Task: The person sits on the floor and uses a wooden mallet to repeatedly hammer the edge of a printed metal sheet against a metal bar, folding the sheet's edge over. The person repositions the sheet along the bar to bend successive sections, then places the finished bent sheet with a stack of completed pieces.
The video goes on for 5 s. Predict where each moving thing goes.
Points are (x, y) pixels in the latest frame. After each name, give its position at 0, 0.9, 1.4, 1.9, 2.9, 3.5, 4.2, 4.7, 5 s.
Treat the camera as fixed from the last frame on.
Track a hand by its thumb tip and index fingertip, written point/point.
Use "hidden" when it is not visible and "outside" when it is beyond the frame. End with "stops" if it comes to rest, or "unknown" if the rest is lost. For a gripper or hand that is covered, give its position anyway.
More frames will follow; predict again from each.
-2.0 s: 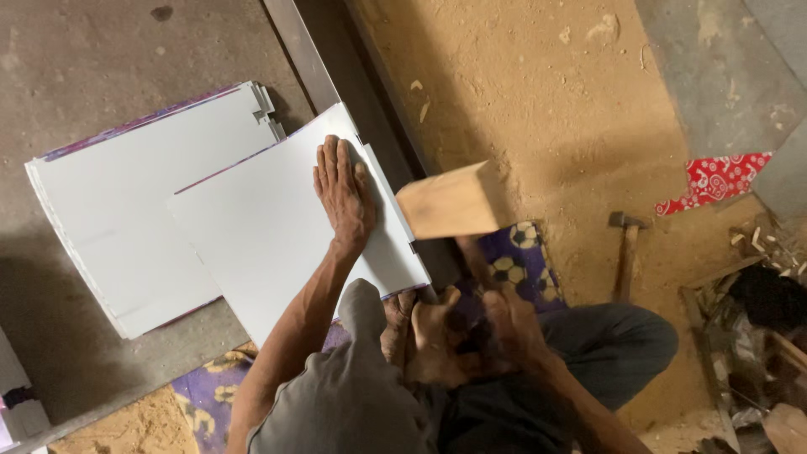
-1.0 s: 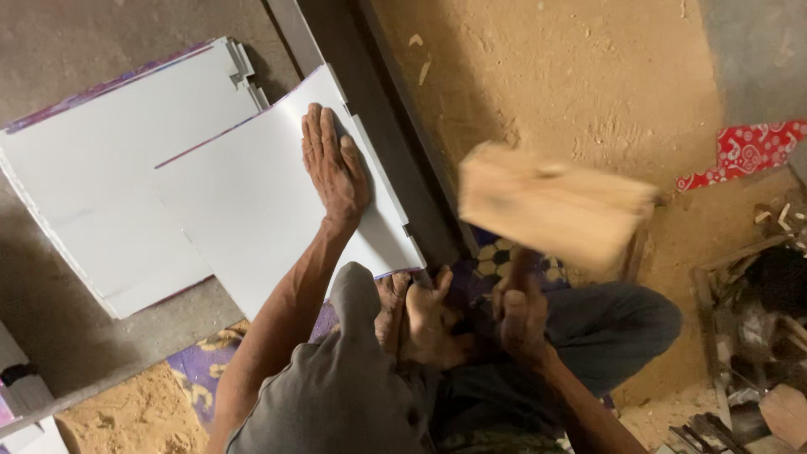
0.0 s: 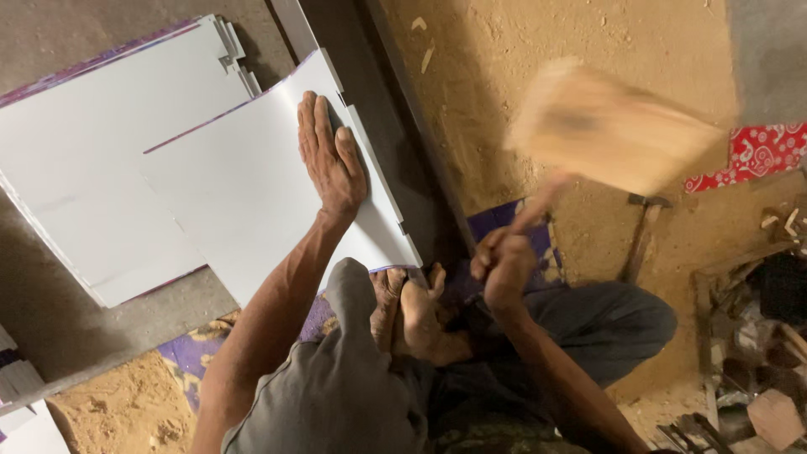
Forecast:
wooden mallet: (605, 134) (437, 130) (481, 189) (464, 192) hidden hidden (457, 195) stops
white metal sheet with floral printed back: (282, 184) (297, 184) (305, 199) (298, 204) outside (279, 126) (304, 185) (298, 189) (289, 188)
left hand: (340, 132)/(319, 99) (356, 128)/(335, 96) (316, 135)/(297, 109) (425, 269)/(423, 214) unknown
right hand: (524, 234)/(498, 242) (471, 223)/(467, 246) (500, 270)/(494, 295) (475, 284)/(485, 274) (408, 125)/(465, 52) (384, 188)/(370, 164) (433, 223)/(434, 208) (423, 229)/(423, 213) (423, 228)/(422, 213)

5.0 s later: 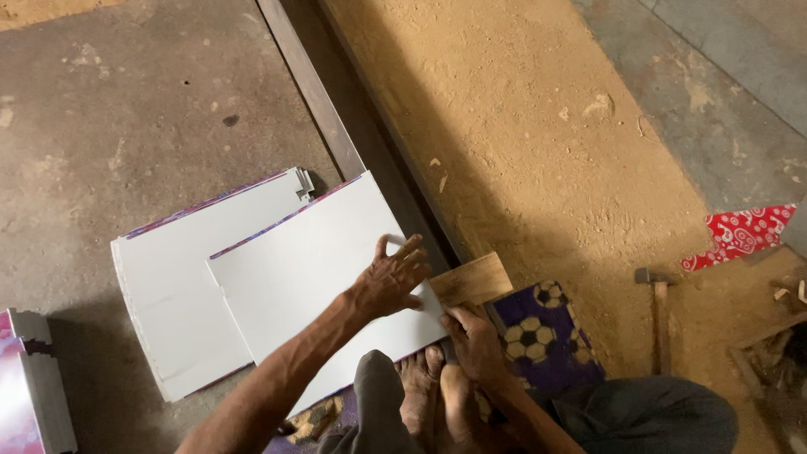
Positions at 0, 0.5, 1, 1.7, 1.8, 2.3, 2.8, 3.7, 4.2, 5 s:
wooden mallet: (472, 285) (472, 296) (486, 308) (558, 329) (662, 403) (533, 320) (666, 347) (545, 303) (487, 199) (616, 149)
white metal sheet with floral printed back: (328, 290) (326, 282) (325, 277) (326, 274) (328, 275) (327, 273) (327, 273) (341, 292) (344, 299) (341, 299)
left hand: (423, 311)/(433, 268) (419, 314)/(424, 279) (415, 316)/(420, 282) (420, 314)/(424, 279) (421, 313)/(425, 278) (419, 312)/(425, 278) (421, 309)/(425, 274) (437, 326)/(443, 291) (380, 196)/(381, 189) (373, 199)/(376, 194)
right hand: (446, 316)/(444, 304) (500, 379)/(497, 388) (522, 383)/(515, 407) (559, 411)/(556, 417) (569, 422)/(561, 424) (554, 392)/(541, 403) (575, 404)/(556, 406) (553, 402)/(539, 420) (510, 273)/(501, 296) (525, 258)/(510, 255)

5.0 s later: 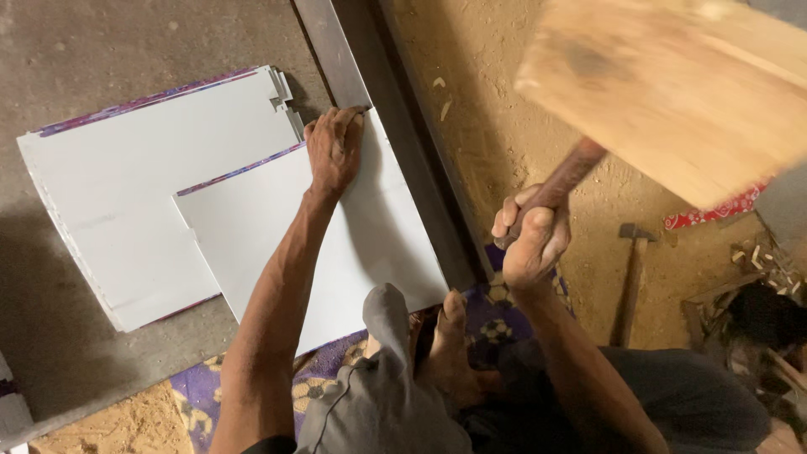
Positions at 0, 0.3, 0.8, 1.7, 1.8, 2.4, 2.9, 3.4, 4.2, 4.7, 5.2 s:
wooden mallet: (668, 101) (429, 82) (729, 102) (440, 93) (487, 93) (471, 170) (587, 290) (477, 247) (681, 184) (466, 141) (455, 174)
left hand: (357, 120)/(360, 113) (358, 119)/(359, 113) (356, 124)/(357, 112) (354, 125)/(354, 108) (359, 126)/(353, 107) (368, 155)/(357, 125) (399, 176)/(398, 150) (399, 172)/(395, 163) (378, 162)/(361, 130) (378, 160)/(362, 128) (395, 192)/(387, 156)
right hand: (535, 215)/(513, 207) (485, 184)/(475, 193) (581, 213)/(544, 212) (469, 187)/(465, 200) (487, 192)/(478, 208) (495, 268)/(497, 263) (531, 332)/(524, 320) (522, 316)/(516, 322) (561, 264)/(530, 271) (489, 230)/(479, 252) (473, 253)/(472, 273)

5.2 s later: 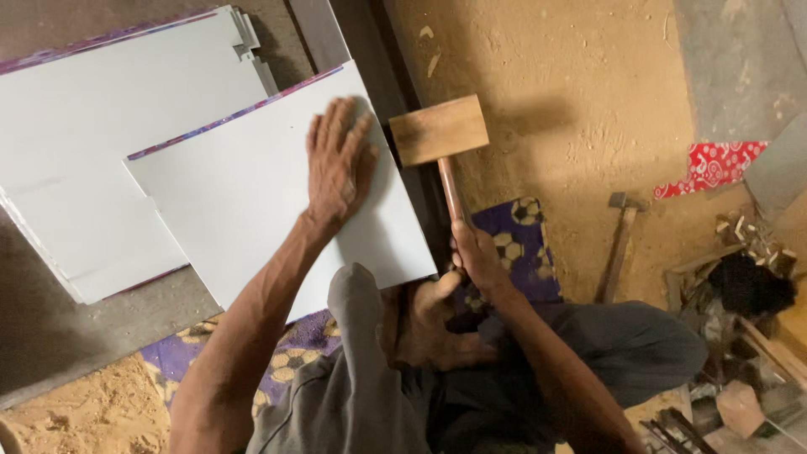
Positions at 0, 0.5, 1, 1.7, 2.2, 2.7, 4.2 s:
wooden mallet: (440, 136) (437, 149) (437, 149) (488, 195) (562, 302) (634, 386) (525, 244)
white metal sheet with floral printed back: (285, 195) (282, 179) (279, 172) (278, 170) (278, 166) (280, 166) (285, 174)
left hand: (376, 155)/(368, 115) (372, 295)/(392, 251) (403, 213)/(415, 174) (397, 212)/(404, 178) (393, 209)/(399, 175) (394, 209)/(398, 177) (405, 219)/(410, 183)
right hand: (458, 221)/(456, 242) (419, 240)/(423, 232) (436, 228)/(444, 218) (504, 289)/(504, 299) (511, 347)/(526, 348) (539, 348)/(529, 346) (523, 349)/(504, 357)

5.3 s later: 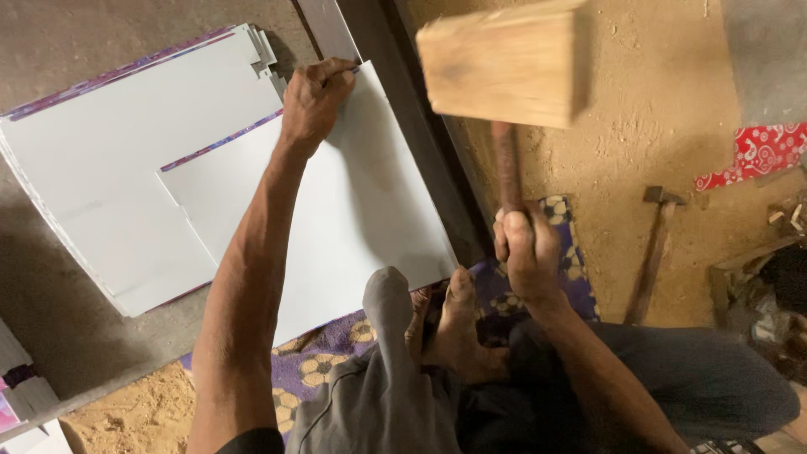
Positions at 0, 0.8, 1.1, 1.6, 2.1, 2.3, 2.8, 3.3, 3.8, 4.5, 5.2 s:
wooden mallet: (503, 73) (498, 91) (490, 165) (678, 151) (630, 31) (452, 118) (767, 140) (686, 48) (524, 11) (457, 141) (757, 193)
white metal sheet with floral printed back: (315, 208) (314, 206) (313, 205) (306, 199) (309, 198) (308, 202) (305, 197) (305, 196) (307, 199) (302, 201) (296, 189)
left hand: (346, 77)/(353, 66) (345, 75)/(350, 64) (340, 74)/(346, 64) (345, 78)/(339, 56) (350, 83)/(341, 56) (349, 83)/(342, 59) (360, 98)/(339, 60) (366, 105)/(344, 70) (368, 108)/(347, 73) (435, 267)/(404, 193) (430, 257)/(391, 178)
right hand: (515, 217)/(505, 231) (518, 233)/(509, 238) (522, 277)/(519, 268) (596, 274)/(567, 271) (526, 195)/(506, 204) (513, 229)/(499, 237) (620, 262)/(581, 260) (540, 183)/(510, 201) (498, 147)/(483, 177) (486, 242)/(488, 241) (598, 292)/(567, 280)

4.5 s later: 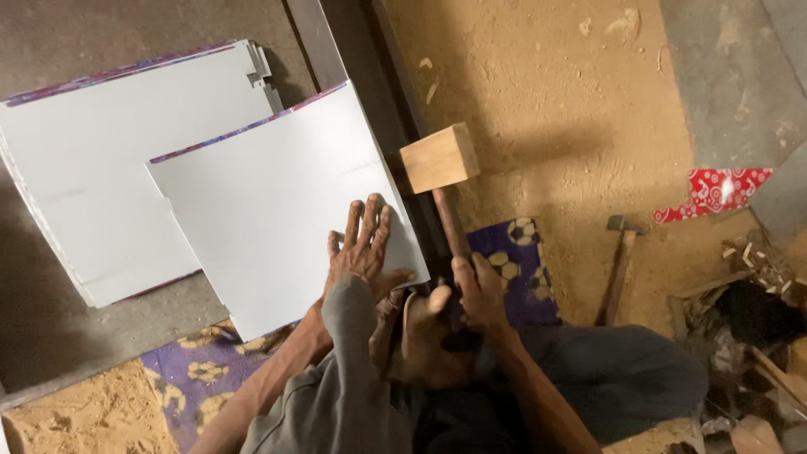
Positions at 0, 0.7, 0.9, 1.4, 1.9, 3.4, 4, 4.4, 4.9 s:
wooden mallet: (439, 164) (694, 222) (490, 208) (719, 292) (701, 241) (635, 195) (561, 124) (437, 116) (437, 157)
left hand: (412, 281)/(387, 208) (408, 270)/(376, 193) (409, 268)/(377, 191) (409, 271)/(378, 194) (409, 274)/(378, 198) (356, 140)/(353, 119) (359, 139)/(357, 125) (364, 137)/(361, 126) (389, 222)/(374, 183)
right hand: (461, 259)/(464, 259) (561, 308)/(534, 298) (505, 312)/(496, 308) (640, 335)/(597, 312) (552, 305)/(527, 300) (531, 290)/(506, 298) (498, 227)/(478, 247) (472, 207)/(462, 233) (463, 239)/(459, 266)

